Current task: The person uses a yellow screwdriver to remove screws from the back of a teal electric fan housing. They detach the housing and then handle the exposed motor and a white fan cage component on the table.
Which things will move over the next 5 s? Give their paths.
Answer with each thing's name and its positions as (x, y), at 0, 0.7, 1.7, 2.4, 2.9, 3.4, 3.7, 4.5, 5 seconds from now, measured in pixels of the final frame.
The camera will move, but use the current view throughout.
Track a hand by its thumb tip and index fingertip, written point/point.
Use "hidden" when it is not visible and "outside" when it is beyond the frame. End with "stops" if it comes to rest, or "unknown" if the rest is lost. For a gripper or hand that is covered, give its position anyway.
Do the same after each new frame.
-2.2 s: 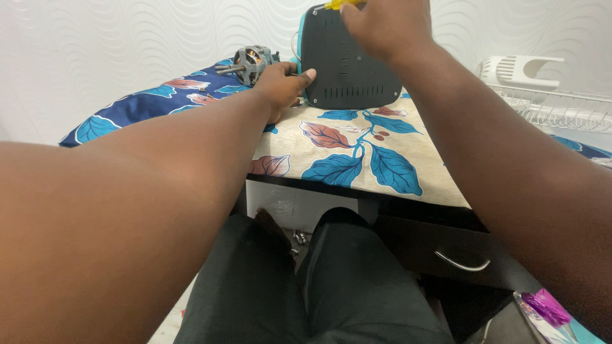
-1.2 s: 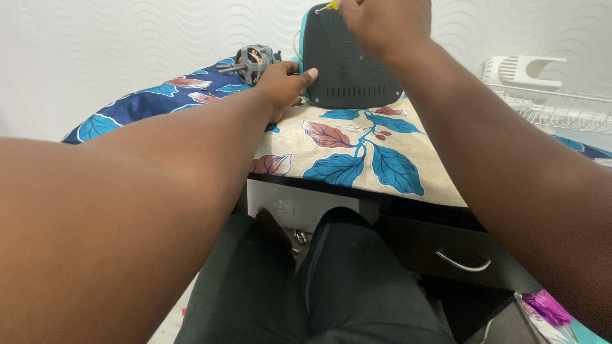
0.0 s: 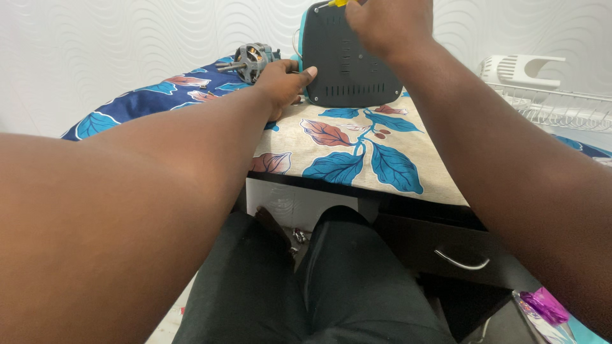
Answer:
right hand: (350, 6)/(360, 5) (346, 4)/(358, 6) (343, 10)/(360, 5) (343, 15)/(363, 6) (337, 10)/(357, 9) (343, 11)/(359, 3) (345, 8)/outside outside (345, 9)/outside

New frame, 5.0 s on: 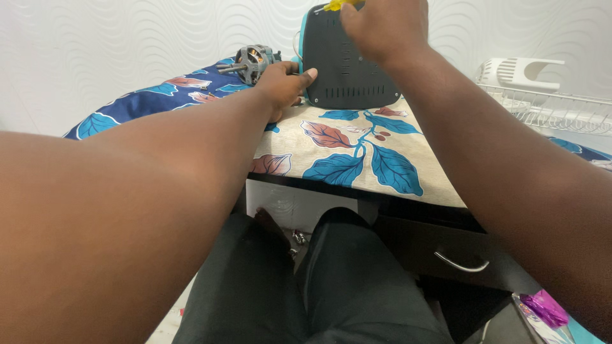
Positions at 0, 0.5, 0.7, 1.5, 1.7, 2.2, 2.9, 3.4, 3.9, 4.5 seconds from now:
right hand: (346, 12)/(362, 1) (347, 12)/(360, 3) (344, 6)/(351, 1) (340, 10)/(353, 10) (335, 4)/(354, 10) (336, 16)/(355, 3) (334, 13)/(359, 7) (335, 11)/(348, 6) (330, 12)/(361, 13) (336, 11)/(351, 5)

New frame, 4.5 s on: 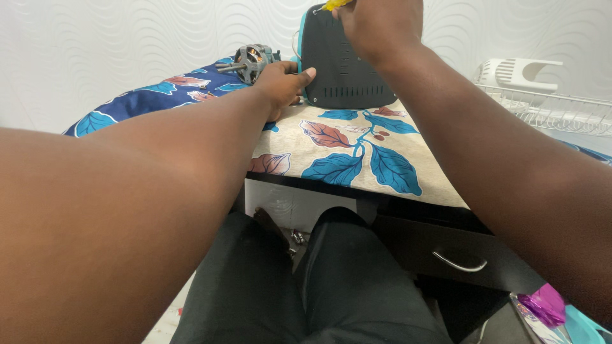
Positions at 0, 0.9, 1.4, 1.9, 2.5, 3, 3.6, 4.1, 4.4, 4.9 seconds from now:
yellow screwdriver: (334, 5) (334, 2) (329, 1) (326, 4) (322, 7) (328, 15) (341, 98) (342, 96) (341, 96) (338, 100)
left hand: (313, 70)/(308, 73) (318, 74)/(305, 74) (318, 78)/(302, 74) (319, 79)/(304, 74) (319, 75)/(306, 71) (315, 72)/(307, 74) (312, 67)/(308, 75) (313, 68)/(309, 77) (314, 67)/(307, 77) (315, 71)/(307, 85)
right hand: (336, 10)/(352, 4) (336, 7)/(352, 3) (332, 12)/(341, 7) (330, 2)/(334, 12) (328, 1)/(335, 5) (328, 18)/(339, 20) (333, 101)/(342, 95) (332, 104)/(343, 95) (334, 104)/(341, 95) (330, 101)/(339, 100)

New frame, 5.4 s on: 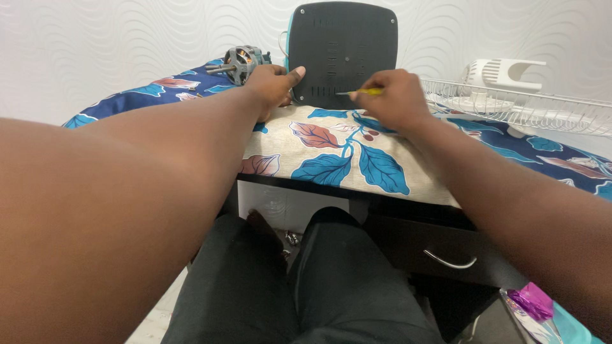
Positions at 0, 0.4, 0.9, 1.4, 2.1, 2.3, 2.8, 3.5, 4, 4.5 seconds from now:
yellow screwdriver: (368, 92) (396, 94) (398, 94) (402, 95) (399, 95) (400, 94) (398, 93) (413, 70) (415, 33) (412, 20)
right hand: (354, 96)/(365, 92) (389, 98)/(402, 93) (395, 100)/(405, 96) (392, 102)/(402, 95) (390, 101)/(398, 92) (390, 96)/(401, 100) (393, 97)/(403, 98) (398, 69)/(410, 73) (404, 33)/(415, 30) (403, 23)/(413, 20)

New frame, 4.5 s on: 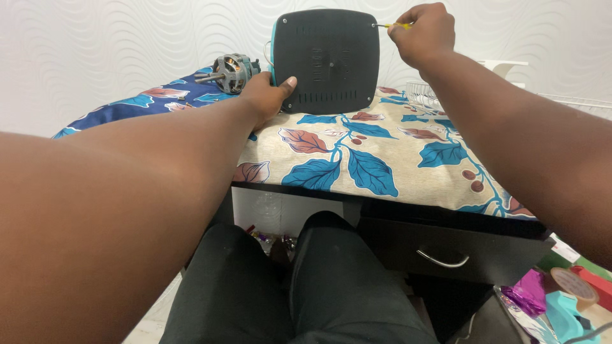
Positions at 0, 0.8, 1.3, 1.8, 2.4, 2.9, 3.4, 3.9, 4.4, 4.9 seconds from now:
yellow screwdriver: (401, 26) (389, 21) (391, 17) (382, 45) (373, 63) (358, 63) (374, 60) (390, 57) (428, 56) (408, 59)
teal fan stand with black base plate: (325, 61) (324, 60) (325, 61) (327, 61) (333, 62) (347, 62) (358, 64) (364, 64) (385, 50) (352, 57)
left hand: (294, 79)/(283, 86) (295, 80)/(283, 86) (296, 81)/(285, 89) (300, 84)/(286, 86) (316, 98)/(291, 84) (319, 110)/(318, 68) (304, 100)/(305, 95) (298, 96)/(291, 87) (284, 73)/(274, 75) (223, 43)/(252, 61)
right hand: (392, 28)/(401, 26) (389, 19)/(405, 22) (392, 7)/(405, 13) (388, 39)/(391, 65) (362, 61)/(364, 80) (321, 98)/(362, 77) (344, 95)/(381, 70) (358, 87)/(394, 70) (380, 77)/(419, 72) (364, 80)/(395, 71)

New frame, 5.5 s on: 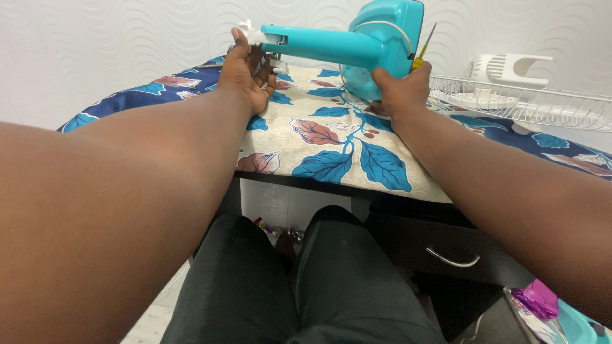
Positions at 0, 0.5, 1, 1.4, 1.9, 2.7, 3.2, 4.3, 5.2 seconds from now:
yellow screwdriver: (423, 54) (422, 54) (422, 57) (421, 55) (422, 56) (435, 55) stops
left hand: (233, 24)/(256, 42) (239, 25)/(261, 42) (242, 25)/(265, 47) (238, 26)/(269, 49) (246, 29)/(276, 55) (281, 57)/(281, 69) (284, 65)/(280, 70) (286, 69)/(269, 47) (286, 72)/(263, 47)
right hand: (375, 73)/(408, 65) (374, 74)/(407, 68) (373, 73)/(405, 69) (372, 74)/(406, 68) (372, 73)/(407, 70) (387, 73)/(422, 68) (386, 74)/(427, 67) (387, 79)/(426, 68) (389, 78)/(426, 70)

